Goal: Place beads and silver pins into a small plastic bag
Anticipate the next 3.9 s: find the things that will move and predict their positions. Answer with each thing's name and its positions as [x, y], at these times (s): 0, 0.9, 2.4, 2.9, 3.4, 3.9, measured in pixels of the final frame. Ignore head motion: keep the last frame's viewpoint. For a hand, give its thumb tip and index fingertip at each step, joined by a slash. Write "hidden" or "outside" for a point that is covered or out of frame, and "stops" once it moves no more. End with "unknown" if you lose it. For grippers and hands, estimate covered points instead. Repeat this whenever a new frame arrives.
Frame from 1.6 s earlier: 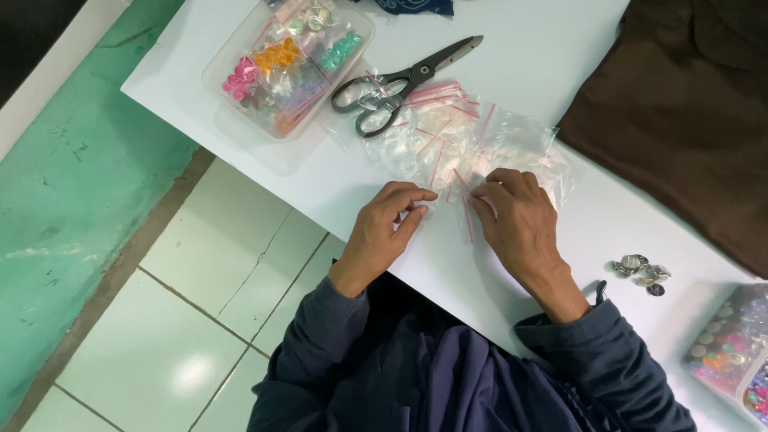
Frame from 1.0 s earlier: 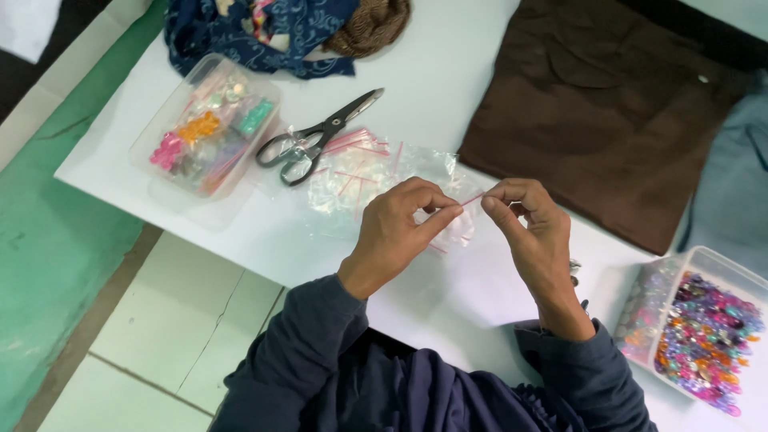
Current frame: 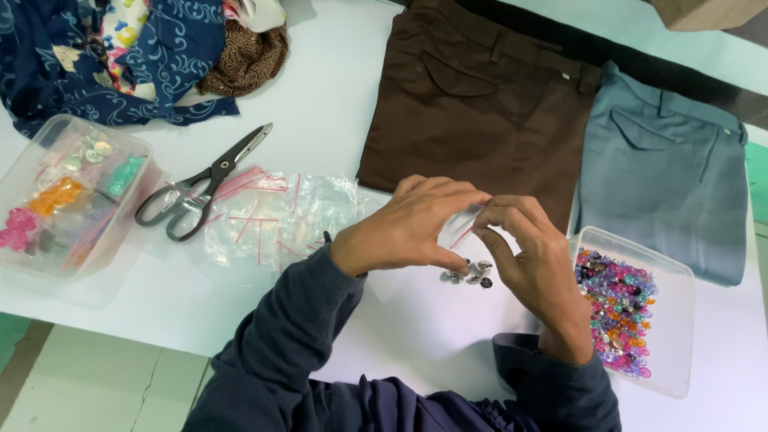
small clear zip bag with red seal: [462, 226] [476, 219] [412, 190] [456, 229] [460, 262] [461, 266]
left hand: [467, 272]/[488, 198] [494, 243]/[484, 201] [420, 218]/[402, 166] [469, 260]/[459, 203] [477, 268]/[475, 234] [477, 276]/[475, 238]
right hand: [476, 226]/[476, 222] [471, 252]/[473, 216] [417, 209]/[421, 205] [443, 241]/[455, 230] [442, 268]/[456, 247] [472, 257]/[466, 278]

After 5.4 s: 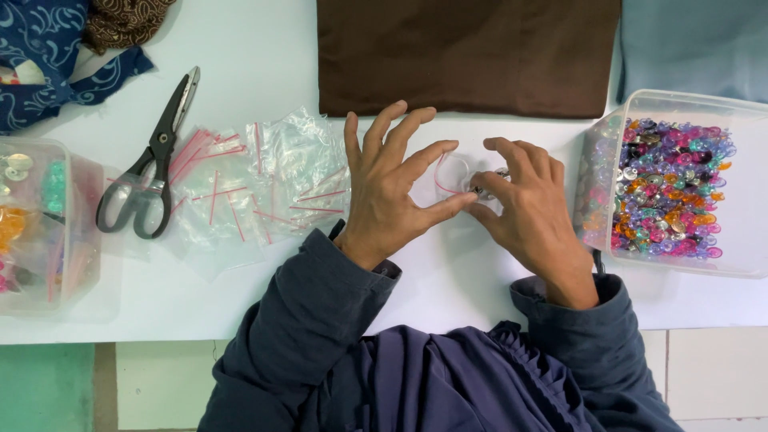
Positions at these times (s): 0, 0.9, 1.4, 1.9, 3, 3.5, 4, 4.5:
small clear zip bag with red seal: [451, 175] [465, 179] [463, 189] [459, 190] [454, 186] [458, 183] [456, 190] [462, 184]
left hand: [477, 193]/[455, 148] [488, 211]/[464, 141] [473, 219]/[456, 168] [472, 217]/[460, 164] [469, 205]/[461, 159] [484, 206]/[467, 150] [470, 210]/[459, 168] [486, 208]/[470, 149]
right hand: [465, 203]/[479, 187] [506, 171]/[507, 162] [486, 189]/[489, 180] [487, 184]/[492, 180] [489, 168]/[496, 167] [510, 164]/[515, 162] [496, 169]/[504, 174] [480, 186]/[492, 173]

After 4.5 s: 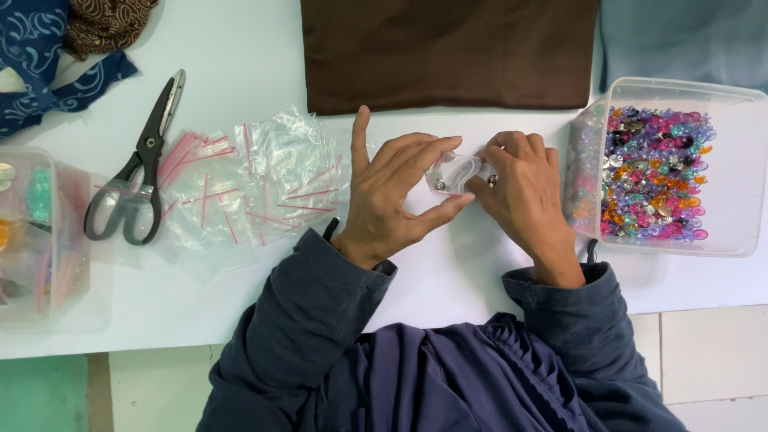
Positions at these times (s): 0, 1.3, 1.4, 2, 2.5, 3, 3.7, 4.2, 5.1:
silver metal button: hidden [477, 161] [462, 166] hidden hidden hidden hidden hidden hidden
left hand: [476, 197]/[457, 139] [466, 201]/[454, 162] [469, 203]/[455, 158] [467, 203]/[458, 158] [473, 194]/[457, 136] [473, 208]/[462, 162] [481, 202]/[466, 146] [476, 196]/[464, 152] [488, 203]/[458, 138]
right hand: [470, 178]/[481, 165] [488, 152]/[492, 159] [475, 159]/[473, 164] [476, 206]/[480, 196] [509, 155]/[510, 149] [497, 177]/[496, 172] [502, 188]/[499, 182] [507, 163]/[505, 156] [468, 183]/[478, 159]

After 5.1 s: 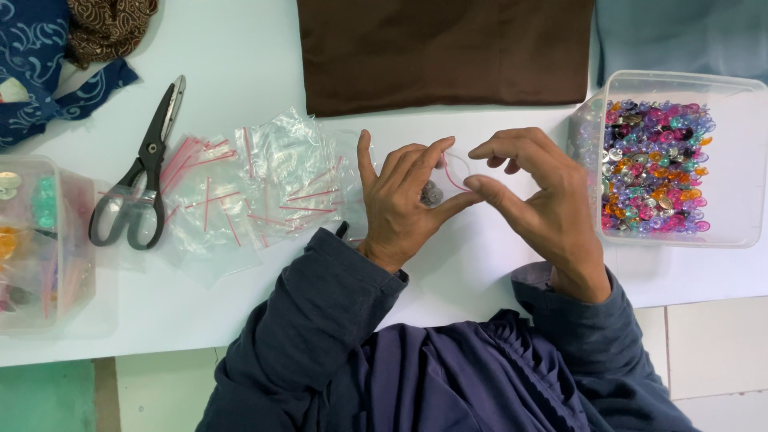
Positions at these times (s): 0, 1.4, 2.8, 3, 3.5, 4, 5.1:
small clear zip bag with red seal: [446, 178] [463, 146] [451, 147] [452, 151] [459, 147] [464, 149] [472, 152]
left hand: [486, 199]/[454, 135] [422, 154]/[422, 118] [453, 161]/[449, 156] [455, 168]/[438, 168] [450, 154]/[451, 156] [459, 165]/[453, 141] [467, 167]/[463, 162]
right hand: [465, 179]/[474, 155] [472, 149]/[479, 144] [459, 166]/[458, 150] [455, 170]/[454, 149] [460, 152]/[456, 146] [468, 152]/[469, 144] [472, 156]/[470, 139]

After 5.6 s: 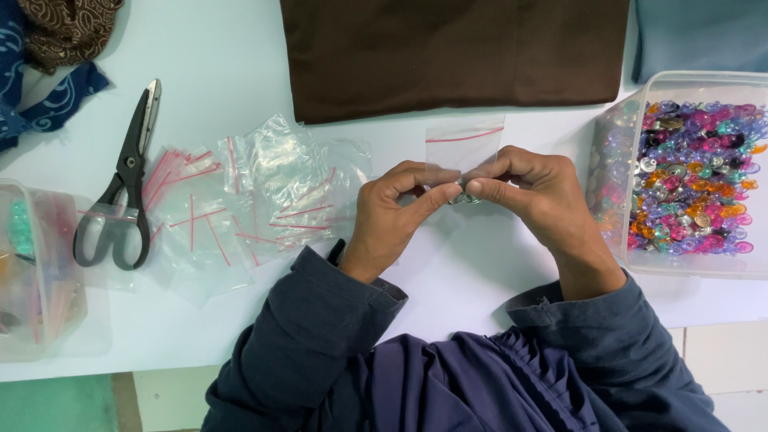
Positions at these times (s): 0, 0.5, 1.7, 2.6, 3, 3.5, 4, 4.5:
small clear zip bag with red seal: [463, 162] [455, 161] [491, 193] [454, 169] [451, 163] [468, 180] [479, 185] [458, 180]
left hand: [458, 189]/[458, 180] [467, 203]/[461, 191] [476, 212]/[470, 224] [452, 188]/[449, 176] [453, 187]/[452, 172] [447, 191]/[447, 170] [461, 205]/[461, 174] [439, 183]/[441, 174]
right hand: [463, 190]/[468, 183] [463, 186]/[465, 177] [454, 199]/[461, 188] [467, 176]/[466, 176] [465, 179]/[469, 170] [480, 171]/[483, 164] [478, 172]/[481, 169] [452, 204]/[460, 196]

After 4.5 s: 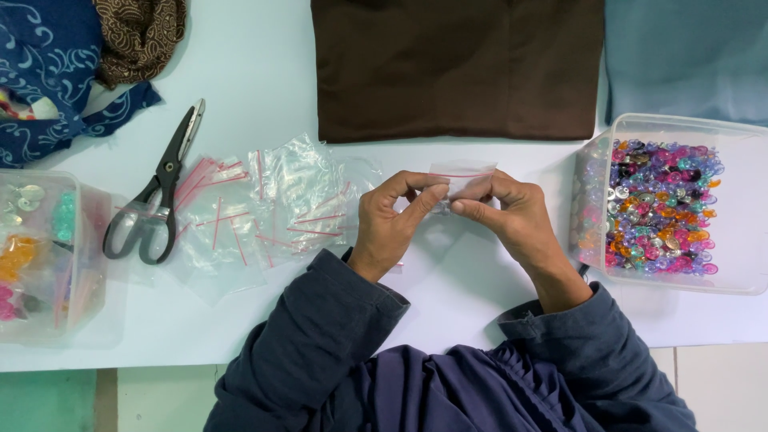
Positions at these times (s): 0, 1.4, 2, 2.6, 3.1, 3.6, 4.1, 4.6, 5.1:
small clear zip bag with red seal: [458, 187] [451, 200] [459, 195] [468, 213] [474, 209] [479, 210] [471, 198] [459, 186] [468, 192]
left hand: [442, 187]/[443, 181] [455, 194]/[453, 188] [462, 211]/[456, 188] [467, 226]/[456, 227] [475, 229]/[460, 232] [478, 228]/[469, 226] [466, 206]/[468, 206] [455, 191]/[458, 189] [463, 202]/[465, 203]
right hand: [452, 210]/[459, 204] [451, 205]/[453, 202] [468, 185]/[469, 184] [451, 207]/[457, 199] [469, 193]/[470, 192] [463, 197]/[464, 189] [480, 181]/[474, 181] [457, 196]/[459, 180] [464, 189]/[464, 180]

